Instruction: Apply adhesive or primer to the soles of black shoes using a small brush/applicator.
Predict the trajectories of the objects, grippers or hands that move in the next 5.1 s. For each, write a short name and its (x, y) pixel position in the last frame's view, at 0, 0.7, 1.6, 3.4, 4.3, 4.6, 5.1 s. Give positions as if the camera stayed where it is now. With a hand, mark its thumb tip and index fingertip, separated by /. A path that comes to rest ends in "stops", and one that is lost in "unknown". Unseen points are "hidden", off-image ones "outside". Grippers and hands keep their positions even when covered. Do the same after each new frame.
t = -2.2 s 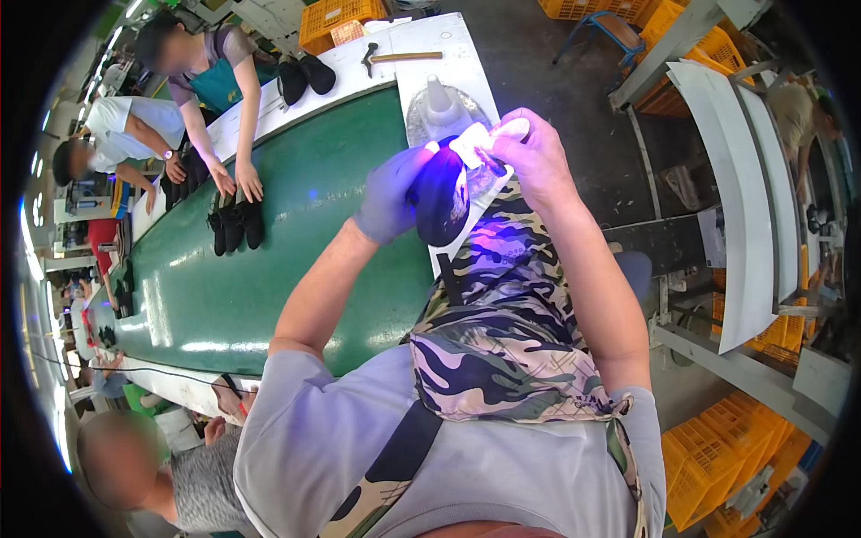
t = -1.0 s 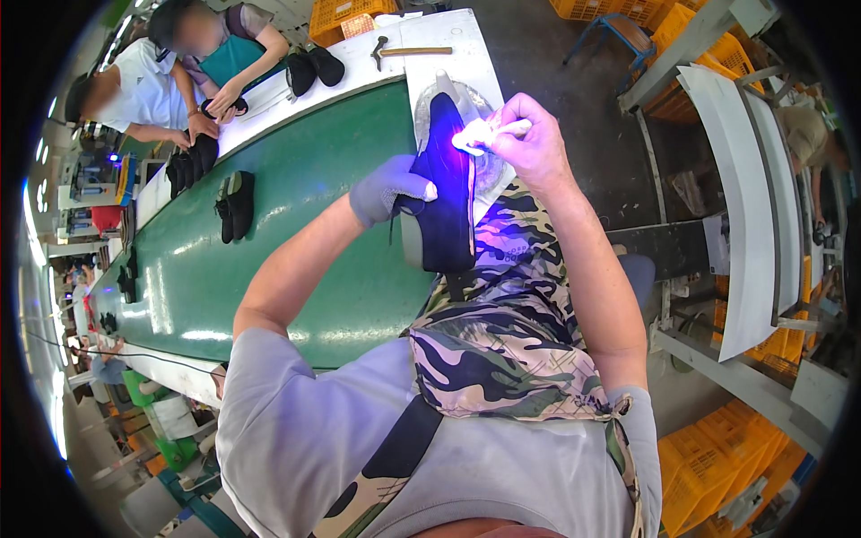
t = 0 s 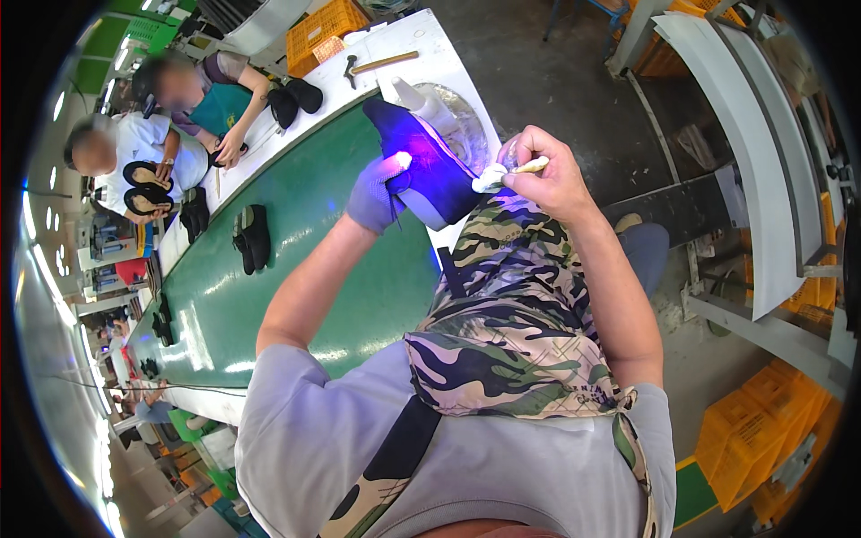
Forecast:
small adhesive brush: (509, 172) (543, 161) (621, 194) (643, 187) stops
black shoe: (421, 164) (451, 125) hidden hidden hidden hidden hidden
left hand: (400, 157)/(419, 147) (451, 146)/(450, 111) unknown
right hand: (510, 179)/(527, 167) (538, 164)/(551, 160) (623, 192)/(623, 196) (654, 187)/(650, 184) stops

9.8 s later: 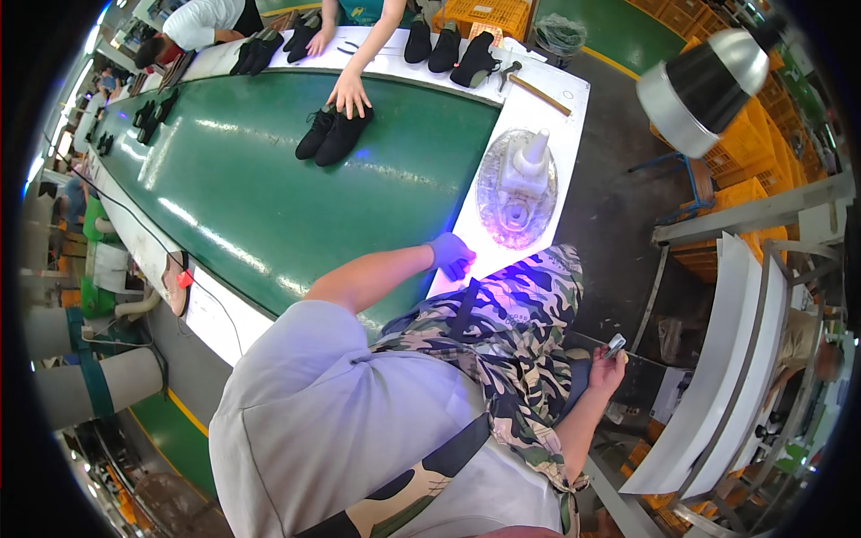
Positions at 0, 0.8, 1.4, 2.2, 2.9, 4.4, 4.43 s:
small adhesive brush: (613, 347) (617, 353) (618, 349) (614, 342) (608, 342) (617, 286) (612, 273)
black shoe: (315, 133) (315, 133) (315, 133) (315, 133) (315, 133) (370, 171) (376, 179)
black shoe: (342, 136) (342, 136) (342, 136) (342, 136) (342, 136) (358, 203) (358, 202)
left hand: (474, 256)/(468, 263) (353, 151)/(334, 137) (357, 185)/(338, 176) (386, 216)/(371, 202) (470, 272)/(464, 269) (377, 210)/(384, 200) (371, 220)/(379, 214)
right hand: (622, 353)/(621, 348) (628, 356)/(625, 352) (629, 352)/(627, 347) (620, 348)/(621, 343) (614, 347)/(617, 345) (625, 291)/(627, 287) (619, 277)/(623, 273)

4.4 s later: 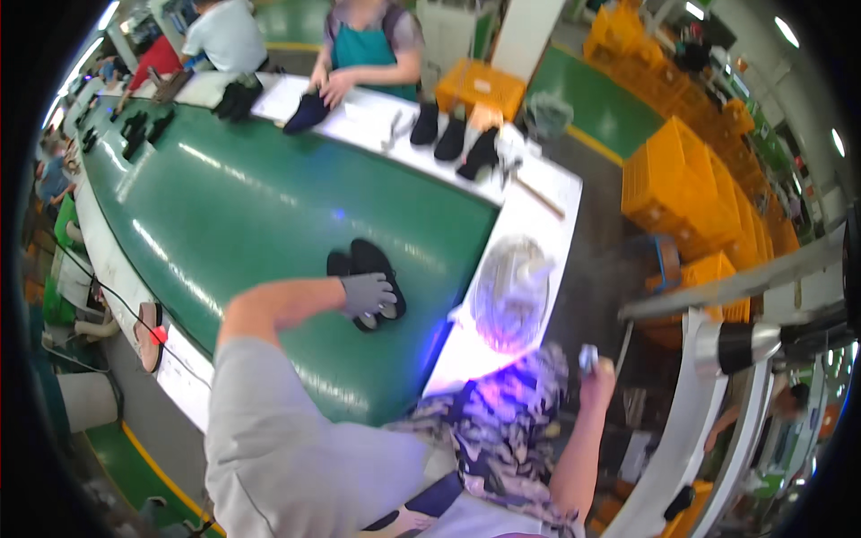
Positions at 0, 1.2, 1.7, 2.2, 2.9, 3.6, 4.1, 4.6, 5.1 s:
small adhesive brush: (589, 359) (511, 313) (519, 310) (554, 308) (558, 314) (586, 342) (613, 337) (604, 352) (579, 378)
black shoe: (378, 276) (404, 318) (442, 321) (526, 358) (538, 376) (557, 371) (557, 394) (564, 412) (556, 385)
black shoe: (348, 285) (371, 289) stops
left hand: (362, 305)/(370, 300) (390, 327)/(379, 298) (416, 296)/(426, 296) (475, 319)/(487, 290) (493, 328)/(509, 299) (508, 344)/(534, 315) (497, 392)/(526, 363) (527, 397)/(546, 376) (538, 354)/(540, 351)
right hand: (595, 363)/(599, 359) (516, 319)/(517, 314) (524, 312)/(527, 310) (559, 306)/(564, 307) (559, 315)/(565, 311) (585, 342)/(593, 336) (609, 336)/(621, 335) (599, 354)/(611, 356) (575, 381)/(586, 382)

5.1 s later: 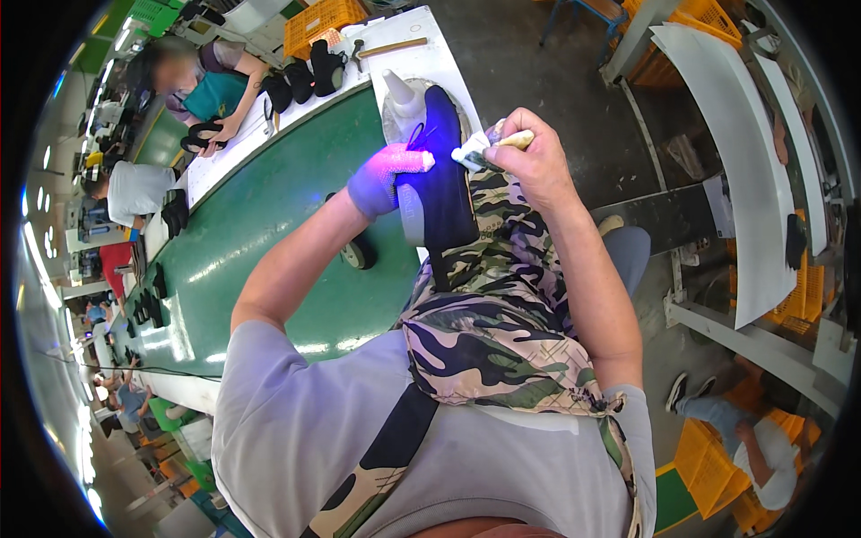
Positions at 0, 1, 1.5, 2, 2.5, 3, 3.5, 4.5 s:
small adhesive brush: (491, 148) (560, 171) (608, 186) (605, 186) (615, 186) (615, 203) (637, 203) (656, 199)
black shoe: (440, 171) (467, 131) (617, 80) hidden hidden hidden hidden hidden
black shoe: (354, 238) (354, 238) (354, 238) (354, 238) (354, 238) (354, 238) (354, 238) (363, 186)
left hand: (428, 160)/(448, 157) (445, 125)/(459, 108) (603, 92)/(599, 57) unknown
right hand: (489, 153)/(505, 145) (554, 171)/(567, 169) (613, 187)/(611, 188) (609, 184)/(610, 187) (618, 184)/(615, 187) (622, 200)/(618, 198) (639, 205)/(635, 201) (664, 203)/(662, 199)

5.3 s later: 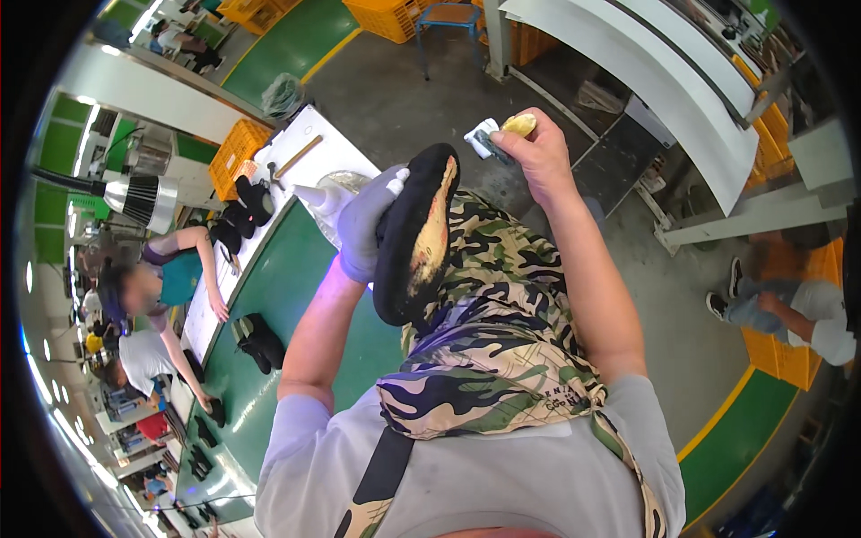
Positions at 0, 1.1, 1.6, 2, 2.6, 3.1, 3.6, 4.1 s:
small adhesive brush: (499, 136) (452, 149) (462, 120) (454, 135) (452, 182) (486, 193) (499, 169) (543, 150)
black shoe: (416, 235) (416, 205) (420, 230) (414, 230) (403, 202) (411, 198) (406, 170) outside
left hand: (417, 214)/(409, 178) (419, 218)/(406, 180) (417, 264)/(413, 213) (406, 235)/(416, 216) (390, 191)/(409, 184) (386, 187)/(397, 179) (375, 169)/(368, 151) (471, 1)/outside
right hand: (497, 134)/(510, 130) (450, 149)/(465, 139) (458, 121)/(473, 109) (451, 138)/(464, 128) (452, 184)/(465, 171) (486, 202)/(502, 188) (498, 168)/(512, 163) (544, 149)/(547, 148)

